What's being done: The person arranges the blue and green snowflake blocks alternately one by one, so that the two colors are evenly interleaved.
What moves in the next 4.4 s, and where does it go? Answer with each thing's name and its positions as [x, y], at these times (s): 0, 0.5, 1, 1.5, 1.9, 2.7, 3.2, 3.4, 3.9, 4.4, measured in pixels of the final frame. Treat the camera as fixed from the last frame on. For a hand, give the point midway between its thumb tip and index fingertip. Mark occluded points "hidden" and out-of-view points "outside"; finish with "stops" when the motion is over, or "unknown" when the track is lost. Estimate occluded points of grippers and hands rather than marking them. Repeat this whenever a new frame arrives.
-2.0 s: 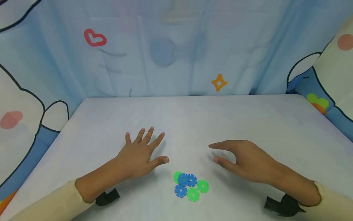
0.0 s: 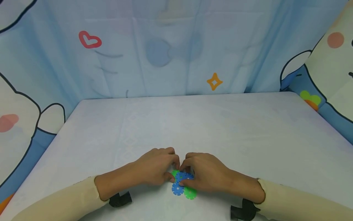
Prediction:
green snowflake block: [175, 175] [176, 176] [176, 176] [176, 176] [175, 176] [175, 178] [173, 176] [174, 174] [173, 173] [171, 163]
blue snowflake block: [181, 178] [187, 176] [200, 167] [201, 166] [200, 165] [200, 165] [199, 164] [199, 164] [199, 164] [197, 162]
left hand: [186, 175] [184, 174] [184, 174] [183, 175] [182, 175] [184, 174] [183, 172] [186, 171] [185, 173] [182, 161]
right hand: [190, 177] [195, 176] [208, 167] [210, 166] [209, 164] [208, 163] [207, 162] [207, 162] [207, 163] [205, 161]

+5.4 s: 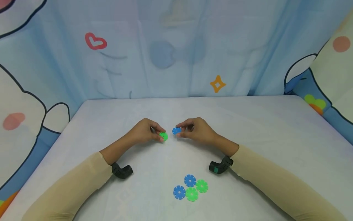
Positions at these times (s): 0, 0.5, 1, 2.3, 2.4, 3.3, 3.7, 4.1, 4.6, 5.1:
left hand: [175, 136] [175, 137] [175, 137] [175, 137] [175, 137] [175, 137] [175, 137] [175, 137] [179, 135] [186, 136]
right hand: [187, 131] [184, 135] [183, 135] [183, 135] [183, 136] [183, 136] [183, 136] [183, 136] [190, 138] [211, 170]

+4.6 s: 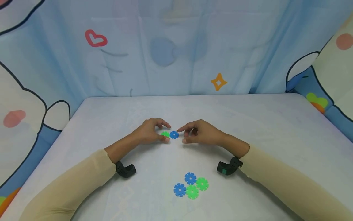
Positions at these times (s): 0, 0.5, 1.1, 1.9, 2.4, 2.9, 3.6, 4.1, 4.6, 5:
right hand: [190, 136] [212, 168] [213, 181] [211, 183] [210, 184] [210, 185] [210, 185] [208, 188] [206, 187] [206, 190]

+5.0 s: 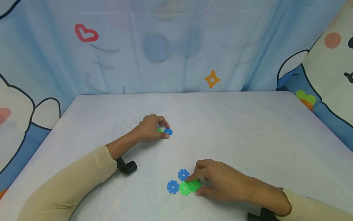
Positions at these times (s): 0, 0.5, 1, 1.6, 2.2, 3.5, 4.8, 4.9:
green snowflake block: [195, 185] [197, 189] [197, 190] [200, 193] [194, 182] [178, 130] stops
right hand: [200, 186] [202, 189] [203, 191] [204, 193] [200, 182] [186, 130] stops

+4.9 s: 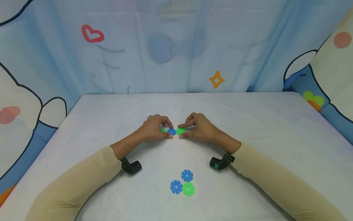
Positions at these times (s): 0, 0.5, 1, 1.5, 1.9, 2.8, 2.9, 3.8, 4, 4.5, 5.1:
blue snowflake block: [187, 176] [187, 176] [187, 176] [187, 176] [187, 176] [187, 176] [187, 176] [188, 176] [188, 177] [188, 178] [187, 165]
left hand: [182, 131] [182, 132] [183, 132] [186, 131] [189, 131] stops
right hand: [189, 131] [189, 131] [193, 135] [192, 167] [194, 169] [195, 175] [195, 175] [198, 174] [198, 175] [197, 177] [195, 163]

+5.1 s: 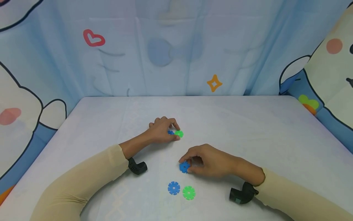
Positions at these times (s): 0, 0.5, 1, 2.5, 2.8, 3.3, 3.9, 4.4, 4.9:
blue snowflake block: [185, 167] [189, 149] [191, 133] [188, 134] stops
right hand: [193, 165] [198, 148] [201, 132] [197, 133] [197, 133] [197, 133] [196, 128] [196, 156] [197, 187]

